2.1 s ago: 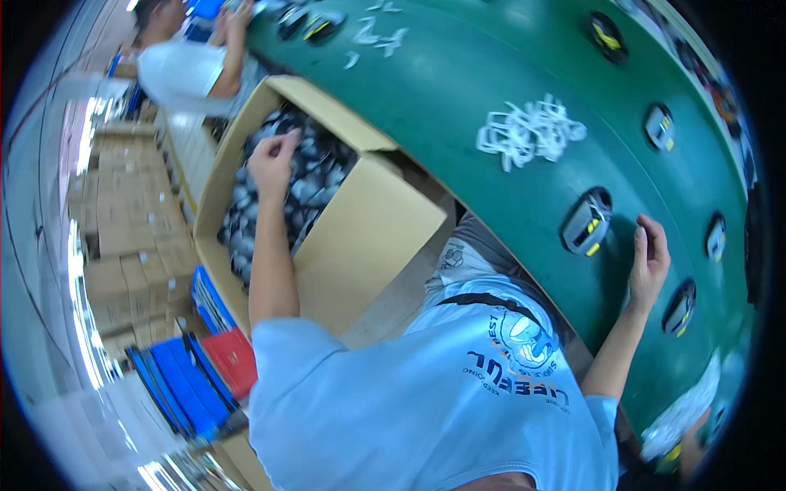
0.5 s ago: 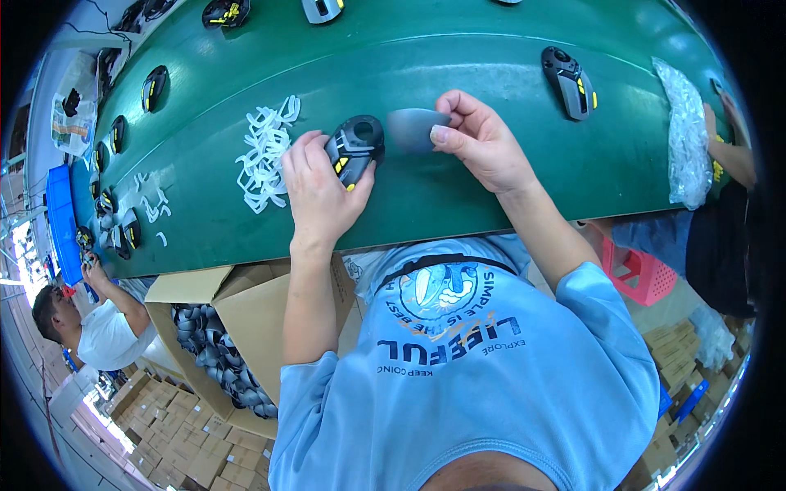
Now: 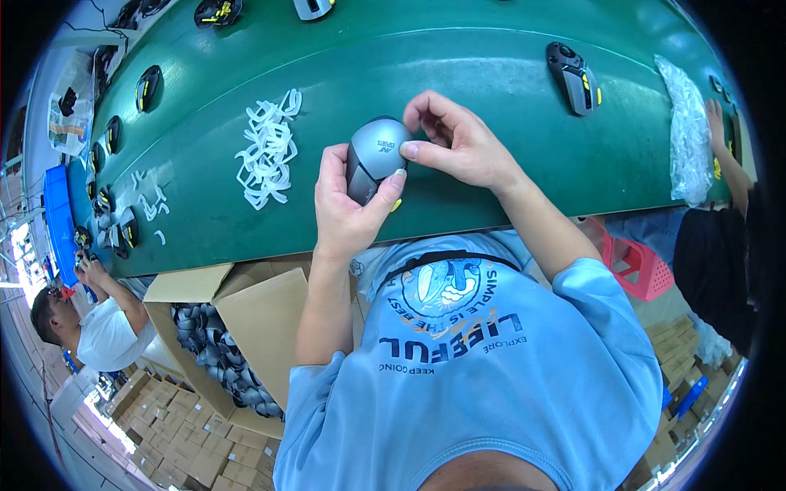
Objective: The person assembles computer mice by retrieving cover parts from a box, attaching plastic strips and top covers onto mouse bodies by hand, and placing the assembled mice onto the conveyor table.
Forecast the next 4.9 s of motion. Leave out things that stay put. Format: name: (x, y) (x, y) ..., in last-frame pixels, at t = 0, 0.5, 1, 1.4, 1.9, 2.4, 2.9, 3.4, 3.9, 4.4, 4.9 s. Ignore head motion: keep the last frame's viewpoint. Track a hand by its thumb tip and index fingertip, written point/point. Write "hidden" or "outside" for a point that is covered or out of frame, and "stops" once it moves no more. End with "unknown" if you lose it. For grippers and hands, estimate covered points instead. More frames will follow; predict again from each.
black and gray mouse body with yellow buttons: (372, 176) (376, 175) (378, 185) (383, 197) (388, 213) (393, 198) (412, 185) (441, 179) (400, 160) (385, 171) (375, 156)
gray mouse top cover: (382, 145) (388, 145) (393, 153) (399, 164) (414, 185) (410, 172) (431, 162) (439, 154) (391, 127) (368, 154) (392, 151)
left hand: (399, 172)/(368, 151) (391, 182)/(372, 153) (388, 190)/(375, 158) (387, 196)/(382, 164) (366, 183)/(396, 164) (393, 191)/(397, 168) (418, 188)/(405, 170) (447, 185)/(435, 161) (339, 145)/(366, 123) (360, 172)/(352, 129) (397, 178)/(369, 134)
right hand: (403, 152)/(407, 135) (402, 182)/(395, 132) (411, 191)/(403, 142) (417, 195)/(405, 152) (419, 211)/(391, 172) (421, 176)/(402, 164) (459, 104)/(419, 150) (451, 100)/(438, 151) (419, 134)/(399, 136) (400, 162)/(383, 153) (406, 152)/(391, 129)

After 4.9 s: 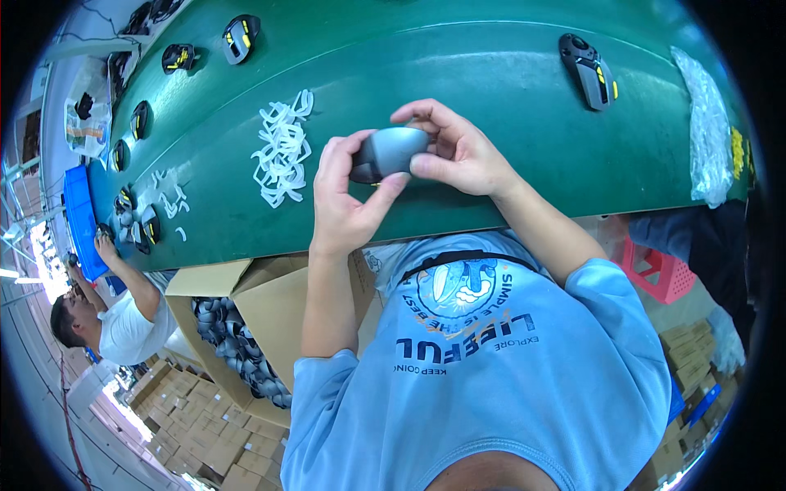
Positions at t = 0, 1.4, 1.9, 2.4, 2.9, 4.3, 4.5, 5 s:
black and gray mouse body with yellow buttons: (378, 157) (304, 15) (277, 12) stops
gray mouse top cover: (399, 150) (306, 0) outside stops
black and gray mouse body with yellow buttons: hidden outside outside (250, 225) (325, 183) (404, 166) (406, 168) (391, 181)
left hand: (404, 177)/(375, 134) outside/(265, 20) outside (222, 230)/(258, 184) (361, 190)/(298, 151) (395, 163)/(379, 125) (397, 165)/(388, 135) (373, 171)/(374, 146)
right hand: (410, 151)/(396, 129) (407, 136)/(407, 83) (386, 145)/(386, 132) (320, 114)/(315, 104) (350, 126)/(351, 112) (421, 154)/(401, 122) (421, 162)/(402, 124) (398, 165)/(382, 146)

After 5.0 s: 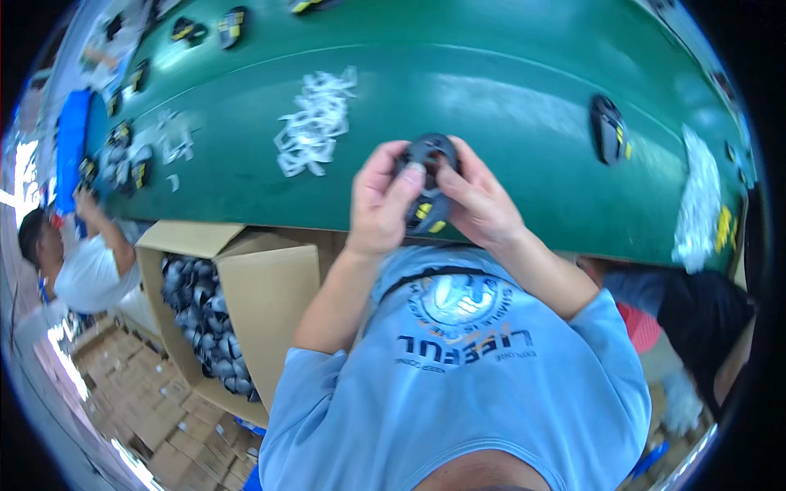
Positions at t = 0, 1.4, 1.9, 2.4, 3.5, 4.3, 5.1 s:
black and gray mouse body with yellow buttons: (426, 182) (412, 143) (412, 143) (412, 143) (408, 163) (412, 176) (420, 192)
translucent white plastic strip: hidden (414, 127) (414, 127) (414, 127) hidden (416, 159) hidden
gray mouse top cover: hidden hidden (237, 242) (457, 147) (432, 140) (437, 145) (438, 171)
left hand: (415, 167)/(421, 145) (212, 265)/(208, 271) (227, 252)/(232, 251) (427, 156)/(380, 110) (410, 135)/(414, 136) (394, 150)/(413, 153) (412, 164)/(422, 171)

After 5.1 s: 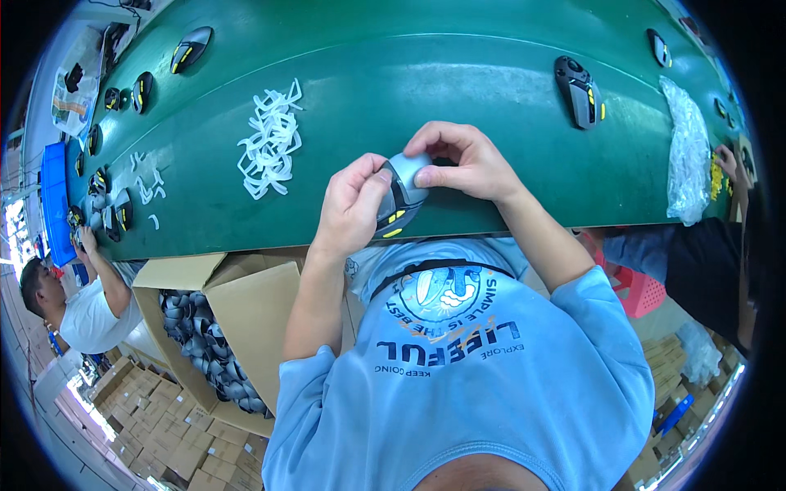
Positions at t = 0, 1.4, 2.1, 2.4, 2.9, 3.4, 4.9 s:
black and gray mouse body with yellow buttons: (395, 200) (377, 171) (319, 228) (295, 220) (355, 183) (374, 182) (384, 211)
translucent white plastic strip: hidden (376, 171) (325, 239) (301, 228) hidden hidden hidden
gray mouse top cover: (411, 173) (275, 101) (246, 143) (240, 93) (345, 157) (380, 153) (404, 176)
left hand: (382, 173)/(394, 178) (335, 158)/(356, 164) (282, 240)/(309, 214) (274, 230)/(298, 209) (336, 176)/(346, 158) (362, 173)/(364, 196) (359, 174)/(392, 183)
right hand: (416, 180)/(403, 150) (414, 147)/(401, 143) (246, 150)/(245, 129) (244, 106)/(249, 97) (366, 146)/(374, 132) (394, 185)/(394, 143) (419, 196)/(391, 157)

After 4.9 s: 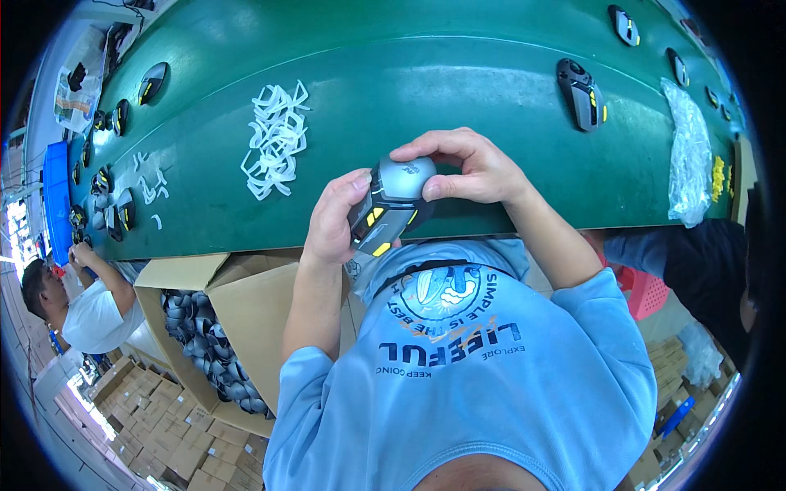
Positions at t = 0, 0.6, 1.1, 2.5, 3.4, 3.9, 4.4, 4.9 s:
black and gray mouse body with yellow buttons: (387, 211) (405, 183) (389, 179) (388, 148) (346, 18) outside stops
gray mouse top cover: (407, 177) (414, 159) (389, 143) (415, 146) outside outside outside hidden
black and gray mouse body with yellow buttons: (581, 95) (581, 95) (581, 95) (581, 95) (581, 95) (569, 91) (308, 211) (316, 201)
left hand: (362, 175)/(394, 184) (415, 184)/(393, 191) (356, 164)/(387, 143) (399, 167)/(366, 128) (348, 1)/(329, 12) (437, 87)/(431, 67) (317, 222)/(306, 194) (336, 214)/(331, 192)
right hand: (421, 197)/(394, 158) (417, 113)/(407, 155) (418, 135)/(398, 125) (400, 183)/(422, 147) (450, 140)/(460, 89) (556, 110)/(587, 82) (336, 118)/(320, 105) (341, 110)/(348, 103)

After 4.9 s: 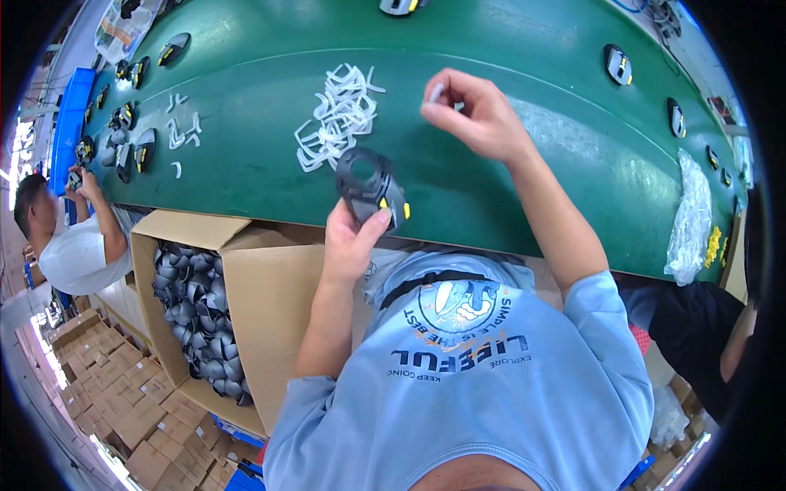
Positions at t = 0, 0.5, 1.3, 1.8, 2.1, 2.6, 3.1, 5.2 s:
black and gray mouse body with yellow buttons: (371, 189) (427, 181) (424, 188) (428, 187) (428, 189) (429, 188) (433, 186) (480, 130)
translucent white plastic strip: (436, 95) (450, 176) (441, 186) (432, 179) (433, 188) (437, 186) (434, 194) (477, 127)
left hand: (385, 208)/(383, 186) (431, 210)/(424, 169) (406, 168)/(417, 164) (404, 157)/(427, 160) (404, 157)/(423, 167) (425, 168)/(432, 170) (422, 169)/(432, 164) (487, 155)/(461, 108)
right hand: (424, 110)/(429, 106) (452, 185)/(451, 175) (444, 195)/(448, 186) (450, 182)/(450, 173) (454, 195)/(453, 185) (453, 191)/(451, 176) (450, 177)/(438, 146) (544, 151)/(545, 145)

